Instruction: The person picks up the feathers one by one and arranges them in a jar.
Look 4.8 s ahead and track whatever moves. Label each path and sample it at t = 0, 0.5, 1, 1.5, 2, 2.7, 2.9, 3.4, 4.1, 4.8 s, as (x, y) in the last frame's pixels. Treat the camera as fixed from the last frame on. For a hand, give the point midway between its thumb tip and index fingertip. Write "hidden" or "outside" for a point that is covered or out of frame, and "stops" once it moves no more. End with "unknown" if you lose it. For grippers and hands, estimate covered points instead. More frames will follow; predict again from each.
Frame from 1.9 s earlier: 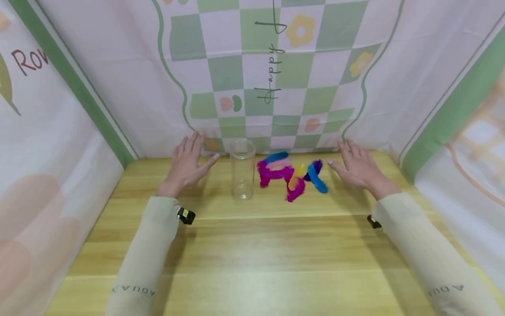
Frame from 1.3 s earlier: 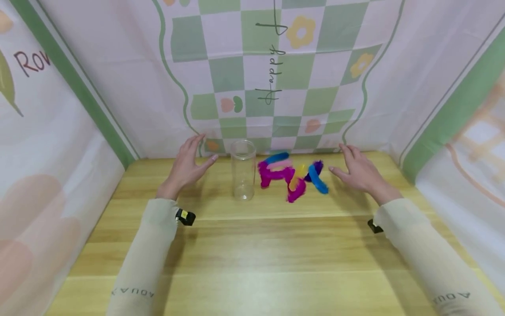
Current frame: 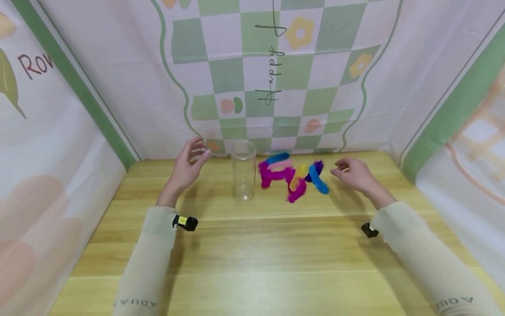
left hand: (216, 144) (221, 146) (227, 149) (234, 150) (238, 151) (245, 152) (246, 152) (252, 153) (257, 152) (258, 153)
right hand: (344, 167) (337, 172) (330, 176) (325, 180) (322, 182) (316, 186) (315, 187) stops

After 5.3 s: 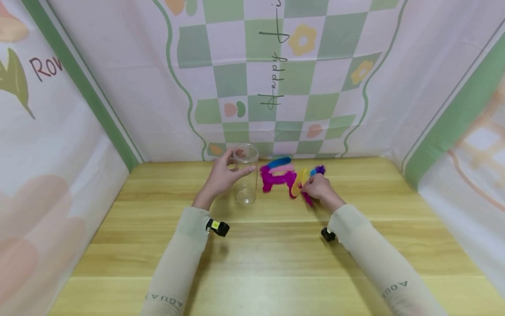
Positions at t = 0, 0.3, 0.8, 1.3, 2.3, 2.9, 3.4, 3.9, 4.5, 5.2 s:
slender magenta feather: (306, 196) (306, 197) (307, 198) (303, 196) (297, 179) (296, 168) (293, 160) (287, 152) (277, 142) (266, 129)
right hand: (313, 192) (313, 190) (313, 189) (309, 184) (306, 166) (306, 154) (305, 146) (300, 139) (292, 129) (285, 120)

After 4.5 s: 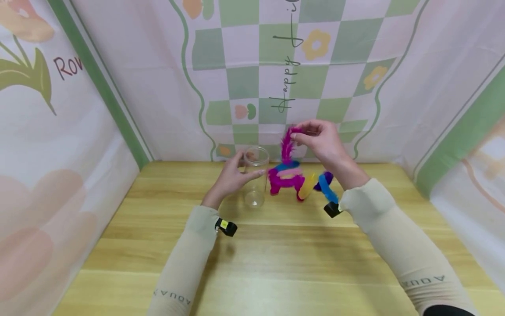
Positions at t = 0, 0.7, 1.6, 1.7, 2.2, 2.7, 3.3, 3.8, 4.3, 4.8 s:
slender magenta feather: (287, 145) (276, 132) (270, 146) (270, 147) (266, 155) (264, 158) (258, 178) (252, 192) stops
right hand: (302, 133) (296, 124) (288, 140) (287, 141) (283, 149) (279, 152) (271, 153) (277, 155) (288, 158) (297, 160)

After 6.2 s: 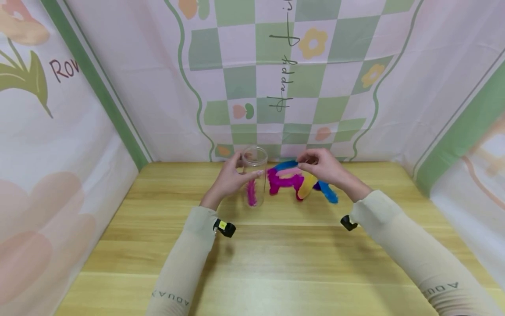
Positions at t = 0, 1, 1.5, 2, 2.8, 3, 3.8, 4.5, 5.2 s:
right hand: (308, 164) (316, 168) (313, 169) (313, 171) (309, 175) (308, 176) (307, 178) (311, 173) (318, 171)

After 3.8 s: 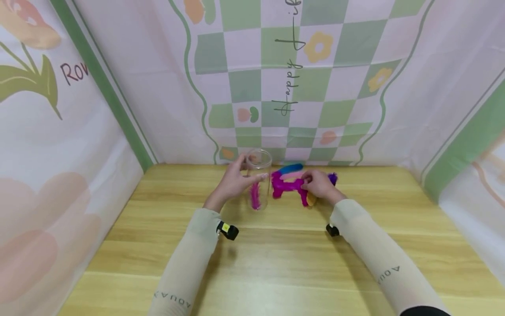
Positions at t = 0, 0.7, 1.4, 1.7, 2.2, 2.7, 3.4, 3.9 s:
broad magenta feather: (303, 192) (304, 189) (309, 185) (311, 185) (312, 186) (313, 185) stops
right hand: (312, 183) (315, 178) (322, 176) stops

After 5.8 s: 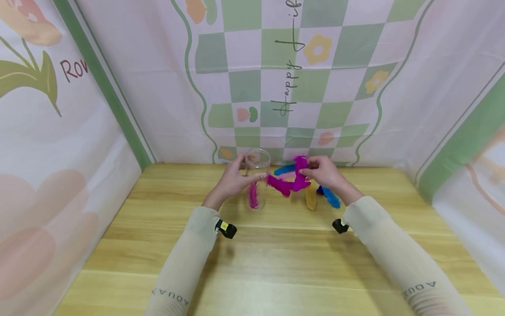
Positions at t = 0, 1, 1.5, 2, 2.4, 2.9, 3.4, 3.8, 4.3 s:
broad magenta feather: (301, 173) (297, 168) (296, 165) (295, 161) (295, 159) (291, 156) (290, 149) (289, 146) (285, 142)
right hand: (311, 172) (307, 165) (306, 162) (305, 158) (304, 156) (302, 152) (300, 144) (299, 141) (295, 136)

